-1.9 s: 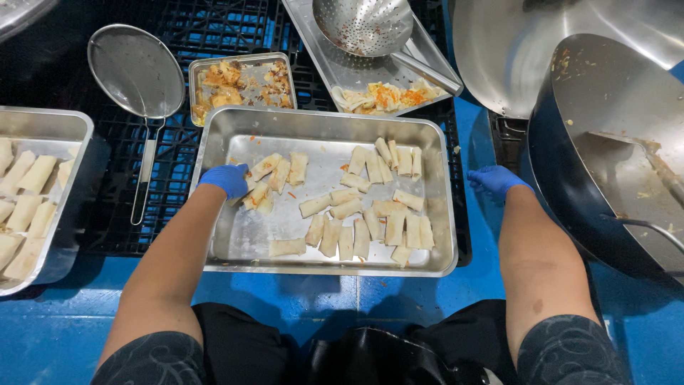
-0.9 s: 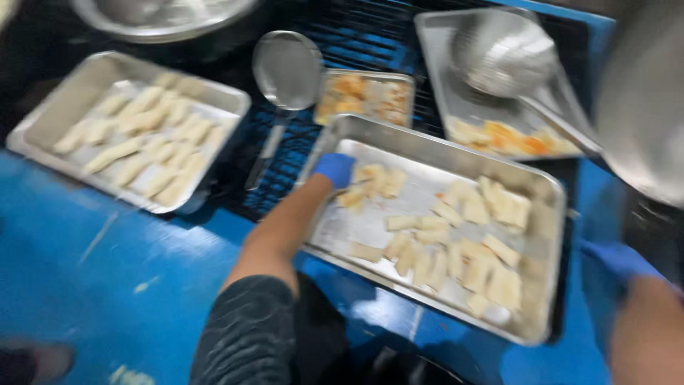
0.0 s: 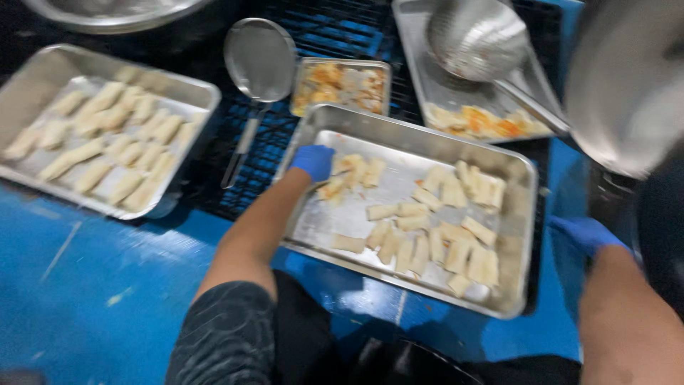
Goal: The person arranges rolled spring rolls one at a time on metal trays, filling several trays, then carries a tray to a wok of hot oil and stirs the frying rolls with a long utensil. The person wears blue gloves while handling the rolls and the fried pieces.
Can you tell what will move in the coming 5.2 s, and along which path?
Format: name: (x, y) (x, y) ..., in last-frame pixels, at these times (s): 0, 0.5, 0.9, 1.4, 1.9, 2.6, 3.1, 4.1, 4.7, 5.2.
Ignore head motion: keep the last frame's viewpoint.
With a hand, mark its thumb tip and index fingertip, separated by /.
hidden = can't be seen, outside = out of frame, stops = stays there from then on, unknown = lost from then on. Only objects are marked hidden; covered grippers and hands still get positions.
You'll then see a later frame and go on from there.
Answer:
spring roll with torn skin: (324, 181) (324, 181) (324, 181) (323, 182) (318, 181) (341, 175) (388, 185) (451, 154) (398, 158) (393, 152)
left hand: (331, 161)/(332, 157) (324, 168)/(322, 157) (322, 177)/(318, 166) (322, 189)/(318, 173) (324, 184)/(320, 176) (345, 164)/(352, 172) (387, 182)/(397, 181) (439, 142)/(461, 139) (376, 136)/(383, 123) (367, 135)/(382, 120)
right hand: (542, 216)/(549, 223) (546, 217)/(544, 228) (549, 220)/(548, 231) (550, 221)/(549, 232) (549, 220)/(546, 230) (548, 218)/(545, 227) (532, 210)/(531, 218) (539, 194)/(536, 203) (560, 166)/(561, 169) (491, 155)/(494, 154)

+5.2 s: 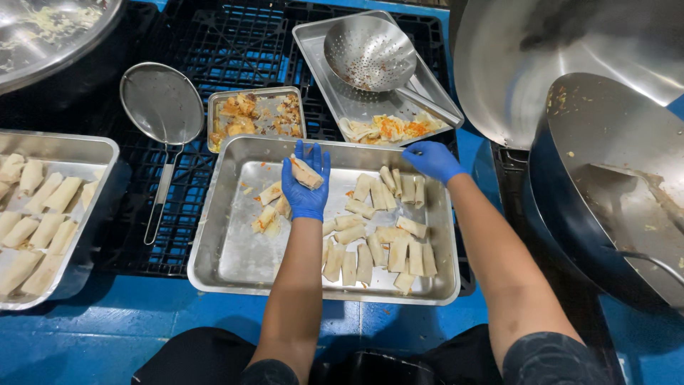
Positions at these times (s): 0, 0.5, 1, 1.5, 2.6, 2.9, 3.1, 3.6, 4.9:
spring roll with torn skin: (306, 173) (313, 163) (310, 161) (275, 168) (290, 173) (296, 174) (296, 175) (307, 175) hidden
thin pale wrapper sheet: (358, 129) (358, 129) (358, 133) (359, 130) (370, 107) (373, 109) (368, 108) (366, 95) (305, 149)
left hand: (286, 159)/(299, 142) (291, 152)/(297, 136) (293, 146)/(303, 129) (255, 154)/(265, 138) (275, 156)/(285, 144) (281, 158)/(291, 148) (282, 158)/(292, 149) (290, 160)/(303, 159) (309, 169)/(304, 152)
right hand: (405, 155)/(408, 153) (364, 127)/(366, 121) (366, 148)/(359, 133) (364, 125)/(367, 121) (379, 83)/(377, 82) (377, 87)/(376, 85) (379, 85)/(374, 84) (380, 77)/(376, 73) (308, 128)/(302, 131)

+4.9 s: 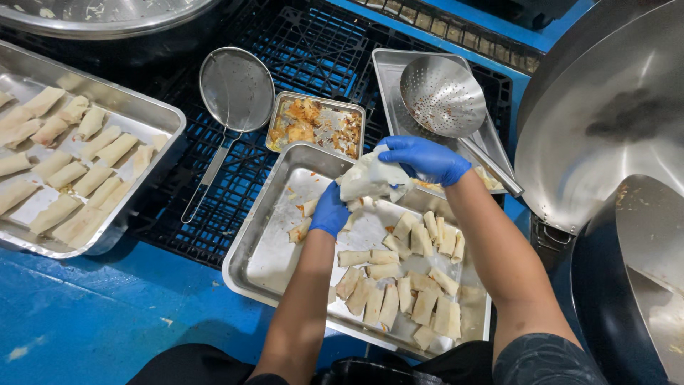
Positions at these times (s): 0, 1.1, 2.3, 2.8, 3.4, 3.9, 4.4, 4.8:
spring roll with torn skin: hidden (362, 194) (363, 178) (362, 179) (362, 178) (369, 178) (366, 169) (355, 166)
thin pale wrapper sheet: (373, 176) (371, 181) (364, 183) (362, 183) (363, 182) (373, 184) (367, 169) (356, 168)
left hand: (358, 190)/(357, 172) (352, 178)/(358, 167) (352, 168)/(364, 163) (354, 170)/(364, 166) (356, 172)/(350, 167) (368, 182)/(364, 184) (365, 179)/(366, 180) (358, 171)/(358, 178)
right hand: (381, 155)/(372, 156) (383, 155)/(379, 157) (365, 164)/(367, 160) (362, 166)/(366, 159) (358, 176)/(354, 163) (370, 187)/(364, 169) (367, 179)/(364, 151) (356, 183)/(358, 146)

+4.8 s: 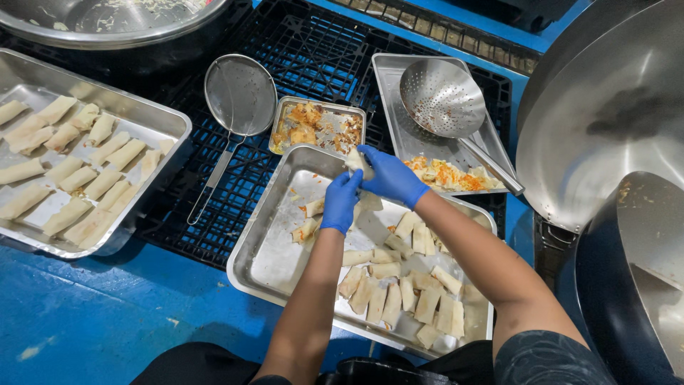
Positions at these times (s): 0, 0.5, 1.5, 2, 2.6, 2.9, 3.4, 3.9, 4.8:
spring roll with torn skin: (357, 167) (353, 171) (346, 176) (347, 178) (344, 180) (352, 188) (359, 193) (333, 185) (325, 184)
thin pale wrapper sheet: (358, 169) (358, 176) (351, 180) (349, 180) (344, 180) (352, 188) (359, 193) (333, 185) (325, 184)
small scrap of wrapper: hidden hidden (371, 182) (378, 189) (399, 174) hidden hidden hidden hidden
left hand: (360, 172)/(360, 179) (350, 166)/(355, 162) (341, 169)/(353, 167) (341, 172)/(352, 168) (340, 173)/(350, 168) (352, 183)/(356, 173) (353, 188)/(366, 184) (328, 172)/(345, 174) (314, 170)/(334, 163)
right hand: (358, 183)/(359, 148) (376, 171)/(369, 147) (372, 192)/(374, 190) (387, 199)/(390, 194) (399, 186)/(401, 177) (419, 164)/(438, 151) (369, 179)/(363, 174) (355, 164)/(354, 164) (338, 175)/(339, 178)

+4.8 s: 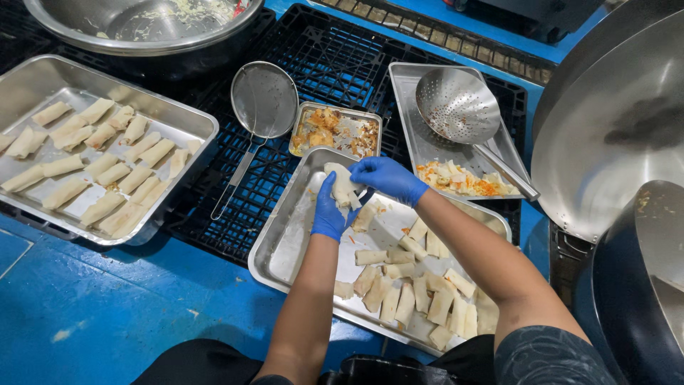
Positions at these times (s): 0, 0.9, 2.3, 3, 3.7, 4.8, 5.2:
right hand: (355, 178)/(356, 181) (345, 174)/(340, 166) (356, 186)/(348, 161) (351, 190)/(342, 165) (350, 194)/(346, 163) (356, 182)/(348, 163) (358, 177)/(353, 168)

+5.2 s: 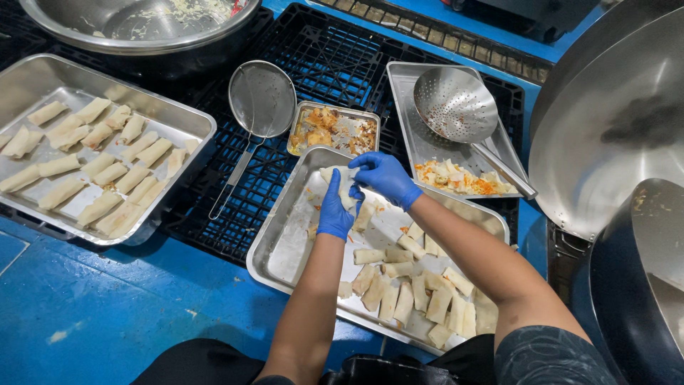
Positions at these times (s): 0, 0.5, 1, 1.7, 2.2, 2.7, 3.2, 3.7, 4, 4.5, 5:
left hand: (336, 169)/(349, 168) (335, 170)/(351, 164) (335, 174)/(352, 160) (327, 169)/(353, 155) (339, 165)/(356, 166) (343, 170)/(354, 173) (342, 168)/(355, 171) (345, 171)/(350, 177) (350, 174)/(354, 178) (353, 174)/(360, 173) (335, 165)/(346, 174)
right hand: (356, 176)/(351, 168) (355, 175)/(352, 166) (353, 181)/(354, 171) (352, 182)/(349, 171) (358, 175)/(356, 165) (359, 173)/(361, 178) (358, 174)/(360, 177) (362, 166)/(359, 160) (357, 177)/(359, 168) (357, 176)/(362, 158) (357, 178)/(355, 174)

